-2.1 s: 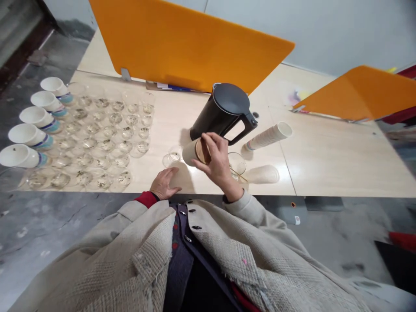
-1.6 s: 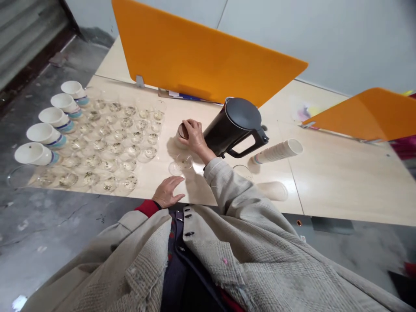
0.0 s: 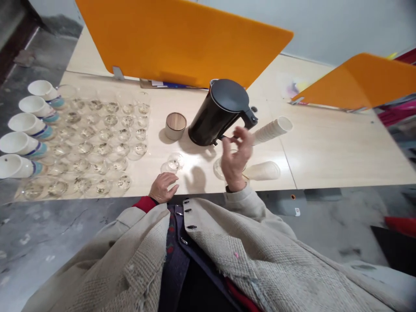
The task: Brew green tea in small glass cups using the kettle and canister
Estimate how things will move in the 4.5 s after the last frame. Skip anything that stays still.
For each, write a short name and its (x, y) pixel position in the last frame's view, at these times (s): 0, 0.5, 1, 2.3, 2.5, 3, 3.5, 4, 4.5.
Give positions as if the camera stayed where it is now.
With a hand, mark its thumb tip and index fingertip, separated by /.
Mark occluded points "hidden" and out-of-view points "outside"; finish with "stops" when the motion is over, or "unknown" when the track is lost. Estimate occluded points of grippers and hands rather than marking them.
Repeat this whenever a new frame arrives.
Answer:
black electric kettle: (218, 113) (218, 117) (223, 147) (212, 185) (207, 187) (205, 188) (203, 187) (209, 186) (225, 165)
left hand: (178, 184)/(179, 180) (177, 184)/(178, 180) (178, 184)/(178, 180) (206, 216)/(204, 192) (207, 216)/(204, 189) (208, 216)/(206, 187) (206, 214)/(205, 191) (207, 216)/(204, 187) (192, 199)/(193, 178)
right hand: (221, 141)/(234, 126) (231, 121)/(234, 132) (235, 161)/(236, 173) (228, 191)/(247, 200) (221, 187)/(241, 194) (214, 182)/(234, 187) (210, 177)/(228, 182) (225, 184)/(245, 192) (259, 176)/(269, 188)

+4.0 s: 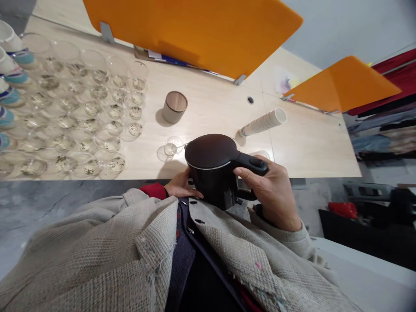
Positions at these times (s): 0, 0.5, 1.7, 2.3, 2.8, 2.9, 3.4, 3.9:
black electric kettle: (213, 168) (230, 148) (227, 96) (226, 90) stops
left hand: (204, 198)/(200, 172) (191, 183)/(192, 162) (157, 161)/(158, 156) (158, 161)/(158, 157) (158, 161)/(158, 157) (157, 161)/(158, 156) (159, 155)/(159, 143) (161, 154)/(158, 140)
right hand: (231, 166)/(248, 174) (264, 159)/(269, 172) (258, 95)/(250, 109) (259, 86)/(258, 93) unknown

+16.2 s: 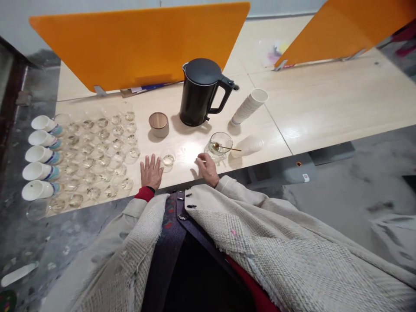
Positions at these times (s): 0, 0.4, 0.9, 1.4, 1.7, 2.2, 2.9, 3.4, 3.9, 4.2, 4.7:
long gold spoon: (226, 147) (226, 147) (226, 148) (220, 139) (177, 157) (172, 159) (173, 159) (185, 147) (225, 146) (224, 149) (220, 151)
right hand: (196, 158)/(196, 156) (228, 149)/(232, 149) (232, 145)/(232, 148) (234, 144)/(228, 144) (182, 156)/(179, 158) (172, 159)/(170, 162) (173, 160)/(172, 162) (200, 146)/(195, 147) (230, 148)/(227, 148) (227, 147)/(224, 149) (217, 155)/(223, 145)

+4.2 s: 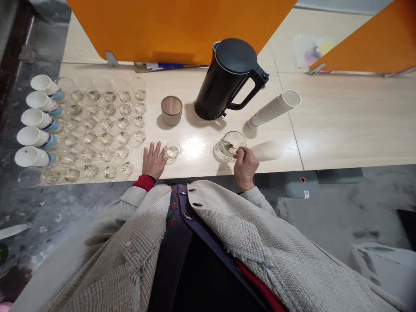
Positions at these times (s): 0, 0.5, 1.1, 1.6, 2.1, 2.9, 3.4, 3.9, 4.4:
right hand: (241, 148)/(236, 149) (230, 155)/(239, 145) (172, 158)/(180, 142) (174, 158)/(183, 142) unknown

